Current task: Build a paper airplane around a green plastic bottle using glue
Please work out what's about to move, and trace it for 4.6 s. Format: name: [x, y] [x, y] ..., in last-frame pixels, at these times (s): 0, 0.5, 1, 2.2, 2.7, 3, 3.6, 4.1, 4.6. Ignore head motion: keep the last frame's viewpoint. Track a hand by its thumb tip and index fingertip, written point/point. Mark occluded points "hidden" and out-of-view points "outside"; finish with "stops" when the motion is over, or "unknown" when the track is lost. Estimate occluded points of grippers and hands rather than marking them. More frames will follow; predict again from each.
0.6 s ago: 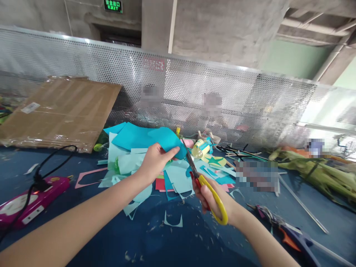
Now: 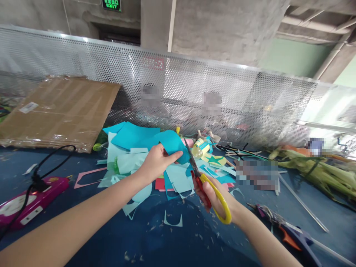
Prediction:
teal paper wing cutout: [173, 144] [174, 144] [172, 144] [192, 202] [187, 202] [184, 186] [185, 183] [187, 186] [188, 198]
yellow and red scissors: [201, 179] [201, 179] [210, 172] [225, 183] stops
left hand: [186, 152]/[179, 158] [185, 152]/[179, 158] [185, 150]/[183, 158] [188, 189]/[187, 177] [182, 189]/[179, 178] [173, 198]/[177, 199] [178, 197]/[174, 198] [179, 197]/[178, 197] [176, 199]/[181, 203]
right hand: [200, 182]/[198, 191] [199, 181]/[200, 192] [200, 172]/[210, 180] [201, 199]/[193, 194] [195, 210]/[186, 199] [191, 201]/[191, 202] [188, 199]/[196, 199] [192, 199]/[190, 198] [195, 202]/[189, 200]

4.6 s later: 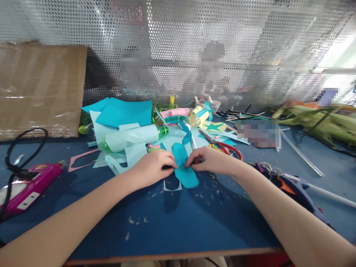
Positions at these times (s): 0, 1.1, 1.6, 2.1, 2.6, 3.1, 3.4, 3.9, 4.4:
teal paper wing cutout: [184, 167] [181, 155] [182, 156] [182, 158] [183, 157] [183, 157] [182, 157] [179, 141] [179, 138]
left hand: [172, 169]/[178, 172] [177, 167]/[172, 172] [176, 171]/[173, 172] [175, 171]/[177, 169] [175, 170]/[176, 172] [175, 170]/[176, 170] [175, 171]/[175, 171] [175, 154]/[172, 157] [175, 152]/[172, 156]
right hand: [191, 169]/[186, 168] [187, 168]/[193, 169] [189, 171]/[191, 169] [190, 171]/[187, 165] [189, 172]/[188, 168] [189, 172]/[189, 169] [189, 169]/[190, 170] [185, 154]/[189, 155] [183, 152]/[188, 152]

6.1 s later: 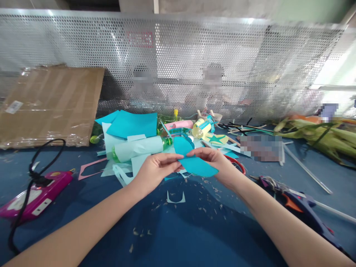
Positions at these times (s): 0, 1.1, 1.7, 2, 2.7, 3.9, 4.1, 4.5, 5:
teal paper wing cutout: [191, 159] [188, 152] [190, 163] [186, 162] [186, 172] [189, 163] [190, 163] [201, 151] [189, 170]
green bottle wrapped in light blue paper: [139, 148] [139, 148] [139, 148] [139, 148] [139, 148] [143, 147] [144, 148] [156, 142] [173, 166]
left hand: [181, 164]/[183, 158] [180, 163]/[181, 160] [180, 164]/[182, 161] [181, 164]/[181, 164] [181, 167]/[181, 166] [138, 157]/[132, 140] [135, 158]/[135, 138] [148, 151]/[144, 133] [175, 180]/[172, 148]
right hand: [191, 164]/[189, 156] [190, 167]/[188, 158] [188, 166]/[186, 161] [188, 166]/[184, 163] [187, 165]/[190, 159] [192, 153]/[193, 152] [194, 152]/[195, 150] [209, 138]/[209, 138] [190, 157]/[191, 154]

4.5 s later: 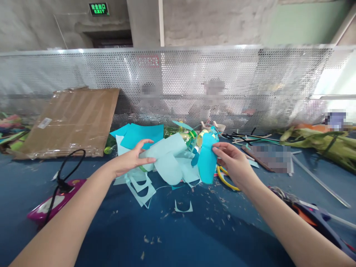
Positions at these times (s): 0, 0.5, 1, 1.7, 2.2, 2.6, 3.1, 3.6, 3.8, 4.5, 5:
teal paper wing cutout: [207, 159] [197, 177] [189, 173] [188, 158] [187, 155] [184, 153] stops
green bottle wrapped in light blue paper: [166, 151] [181, 174] [178, 174] [186, 174] stops
dark blue glue gun: [309, 214] [309, 214] [309, 214] [309, 214] [309, 214] [309, 214] [309, 214] [309, 214] [312, 211] [312, 205] [213, 175]
left hand: [158, 159]/[154, 144] [183, 187]/[180, 157] [177, 174]/[183, 162] [180, 166]/[181, 166] [181, 166]/[182, 166] [181, 165]/[180, 165] [181, 165]/[178, 164] [181, 164]/[177, 164] [181, 165]/[178, 165] [179, 165]/[178, 169] [178, 164]/[178, 170]
right hand: [213, 148]/[214, 147] [197, 165]/[197, 163] [189, 168]/[189, 167] [193, 167]/[193, 168] [192, 166]/[193, 168] [192, 164]/[194, 165] [194, 165]/[192, 165] [280, 179]/[294, 192] [299, 204]/[331, 236] [282, 199]/[281, 201] [207, 182]/[210, 179]

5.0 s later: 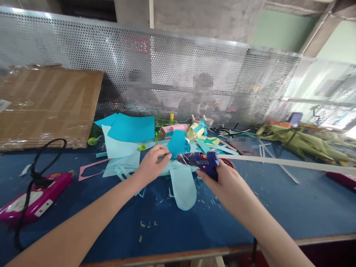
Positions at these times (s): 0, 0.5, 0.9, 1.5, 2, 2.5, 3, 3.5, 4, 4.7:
dark blue glue gun: [206, 162] [197, 159] [199, 157] [197, 161] [196, 159] [200, 159] [207, 158] [208, 158] [208, 157] [212, 157]
right hand: [200, 169]/[201, 167] [194, 165]/[194, 162] [196, 165]/[197, 160] [190, 169]/[198, 179] [189, 167]/[199, 178] [192, 168]/[200, 175] [199, 167]/[209, 177] [199, 167]/[209, 177] [200, 165]/[208, 174] [203, 166]/[210, 174]

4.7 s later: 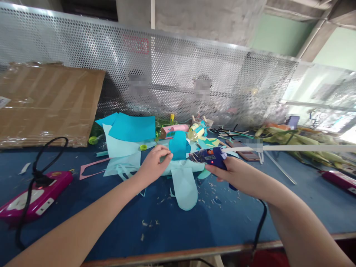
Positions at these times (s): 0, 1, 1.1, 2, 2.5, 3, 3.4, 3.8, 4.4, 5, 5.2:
dark blue glue gun: [214, 157] [273, 178] [277, 180] [266, 182] stops

